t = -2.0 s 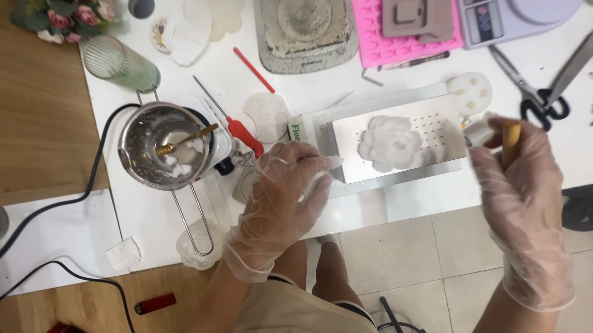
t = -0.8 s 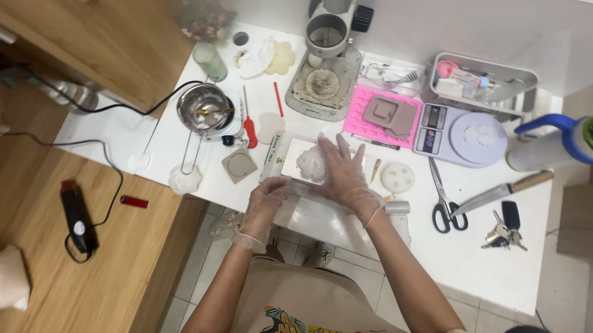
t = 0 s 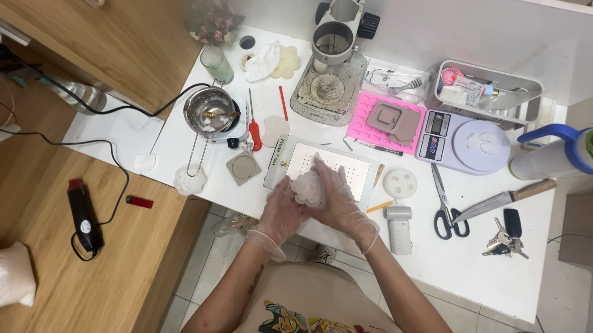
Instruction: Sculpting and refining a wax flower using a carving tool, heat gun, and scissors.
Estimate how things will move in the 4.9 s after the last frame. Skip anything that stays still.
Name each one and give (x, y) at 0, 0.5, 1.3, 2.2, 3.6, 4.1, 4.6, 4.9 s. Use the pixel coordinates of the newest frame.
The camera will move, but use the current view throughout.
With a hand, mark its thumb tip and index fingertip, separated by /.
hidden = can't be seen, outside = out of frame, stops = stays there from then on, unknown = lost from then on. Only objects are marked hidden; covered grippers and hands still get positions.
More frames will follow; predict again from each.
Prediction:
white wax flower: (308, 189) (345, 144) outside outside (377, 83) (375, 79) (380, 63) (385, 65)
black-handled scissors: (444, 204) (444, 204) (444, 204) (444, 204) (460, 203) (449, 225) (510, 254) (535, 202)
left hand: (283, 176)/(310, 181) (304, 112)/(368, 105) outside outside (315, 39)/(394, 40) (308, 44)/(381, 37) (307, 18)/(400, 23) (305, 9)/(414, 18)
right hand: (302, 213)/(317, 157) (330, 181)/(387, 82) (425, 31)/outside outside (449, 214)/(467, 214) (437, 243)/(460, 254) (484, 269)/(507, 273) (483, 230)/(577, 234)

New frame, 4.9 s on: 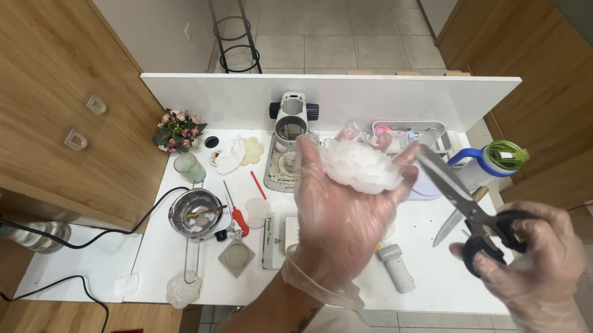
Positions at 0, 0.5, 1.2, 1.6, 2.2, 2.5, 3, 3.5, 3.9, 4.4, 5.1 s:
white wax flower: (360, 166) (361, 165) (362, 170) (365, 171) (367, 172) (369, 172) (368, 172) (276, 193) (84, 324) (134, 273) (146, 221)
black-handled scissors: (476, 217) (474, 195) (489, 190) (492, 192) (489, 188) (489, 189) (514, 198) (439, 173) (254, 199) (234, 222) (247, 210)
left hand: (297, 143)/(359, 129) (301, 140)/(379, 131) (311, 141)/(377, 127) (313, 141)/(374, 131) (317, 139)/(378, 129) (320, 140)/(376, 133) (319, 137)/(381, 127) (224, 175)/(276, 159) outside/(72, 289) (85, 278)/(131, 244) (110, 218)/(145, 202)
right hand: (457, 247)/(510, 230) (478, 234)/(519, 204) (500, 224)/(527, 201) (501, 223)/(509, 188) (500, 220)/(520, 187) (497, 219)/(518, 199) (551, 241)/(546, 221) (456, 209)/(464, 175) (261, 218)/(270, 194) (244, 245)/(256, 217) (245, 232)/(254, 212)

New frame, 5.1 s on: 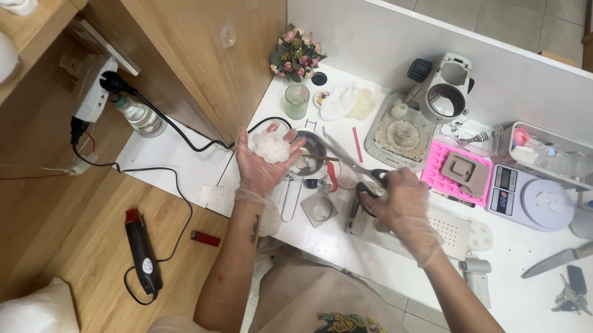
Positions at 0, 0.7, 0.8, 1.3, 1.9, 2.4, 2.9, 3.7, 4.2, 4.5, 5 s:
white wax flower: (271, 146) (549, 135) outside outside outside outside (538, 197) (566, 207) (591, 222) outside outside
black-handled scissors: (363, 172) (449, 256) (461, 268) (499, 305) (516, 290) stops
left hand: (241, 129)/(276, 126) (524, 133)/(486, 63) outside/(581, 75) outside outside outside/(499, 133) (553, 276)/(447, 129) (554, 295)/(459, 113) (574, 313)/(489, 108) outside/(496, 116) outside/(489, 135)

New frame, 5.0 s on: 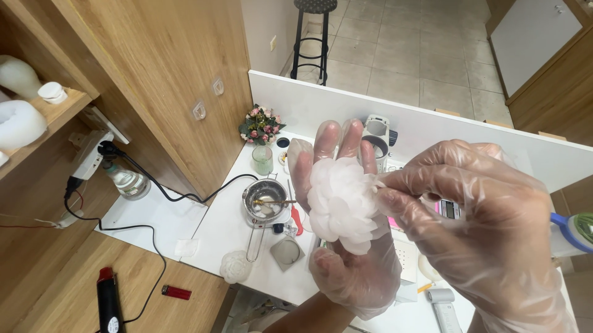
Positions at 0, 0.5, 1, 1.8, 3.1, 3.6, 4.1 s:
white wax flower: (344, 203) (339, 207) (339, 198) (366, 186) (257, 178) (205, 170) (211, 172)
black-handled scissors: (484, 325) (484, 325) (484, 325) (484, 325) (352, 246) (260, 217) (257, 217)
left hand: (314, 255)/(300, 148) (309, 257)/(297, 151) (292, 237)/(304, 136) (324, 175)/(352, 145) (239, 187)/(229, 153) (187, 177)/(191, 150) (202, 181)/(199, 153)
right hand: (379, 202)/(390, 181) (375, 215)/(388, 187) (388, 216)/(388, 181) (514, 283)/(520, 291) (344, 287)/(345, 261) (238, 265)/(257, 237) (240, 251)/(253, 243)

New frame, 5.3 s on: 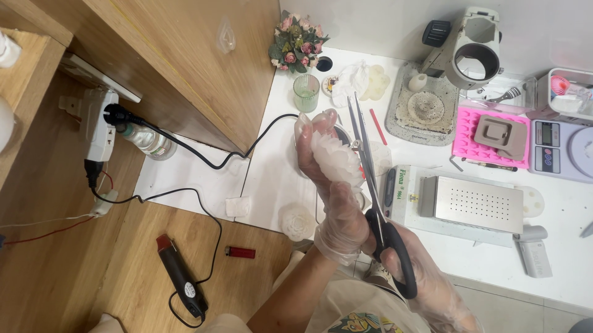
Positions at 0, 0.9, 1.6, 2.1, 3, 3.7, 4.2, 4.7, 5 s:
white wax flower: (336, 159) (328, 156) (266, 148) (280, 162) (438, 172) (439, 195) (443, 199) (447, 202) (447, 202)
black-handled scissors: (375, 199) (373, 201) (352, 183) (338, 175) (542, 284) (553, 247) (554, 245) (553, 248) (553, 250)
grey handheld fan: (534, 252) (534, 252) (534, 252) (534, 252) (521, 254) (521, 249) stops
left hand: (338, 186)/(305, 124) (324, 173)/(299, 120) (230, 158)/(241, 120) (243, 156)/(275, 134) (430, 159)/(436, 121) (442, 177)/(438, 176) (454, 188)/(433, 174) (279, 262)/(275, 256) (282, 223)/(281, 216)
right hand: (392, 254)/(349, 221) (391, 252)/(363, 243) (379, 187)/(360, 215) (328, 215)/(356, 204) (528, 289)/(536, 306) (557, 274)/(576, 278) (560, 264)/(572, 259) (557, 221)/(565, 213) (521, 203)/(526, 195)

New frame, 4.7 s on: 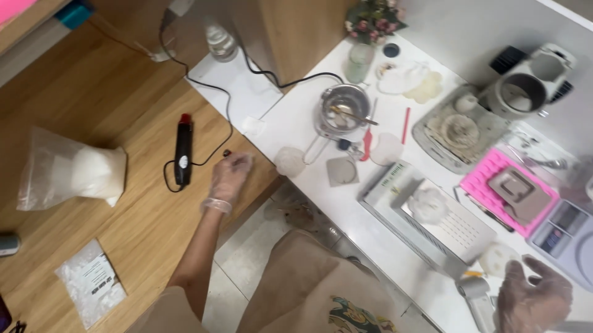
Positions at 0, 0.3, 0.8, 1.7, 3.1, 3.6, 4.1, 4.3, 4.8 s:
left hand: (251, 158)/(252, 155) (270, 129)/(274, 126) (429, 143)/(436, 141) (399, 180)/(397, 172) (428, 188)/(446, 195) (427, 193)/(436, 196) (424, 195)/(432, 193) (421, 193)/(427, 189) (421, 196)/(438, 196)
right hand: (514, 267)/(528, 266) (483, 222)/(494, 221) outside (489, 228)/(486, 230) (433, 246)/(435, 241) (437, 244)/(436, 238) (441, 246)/(438, 239) (440, 245)/(435, 237) (432, 241)/(430, 236)

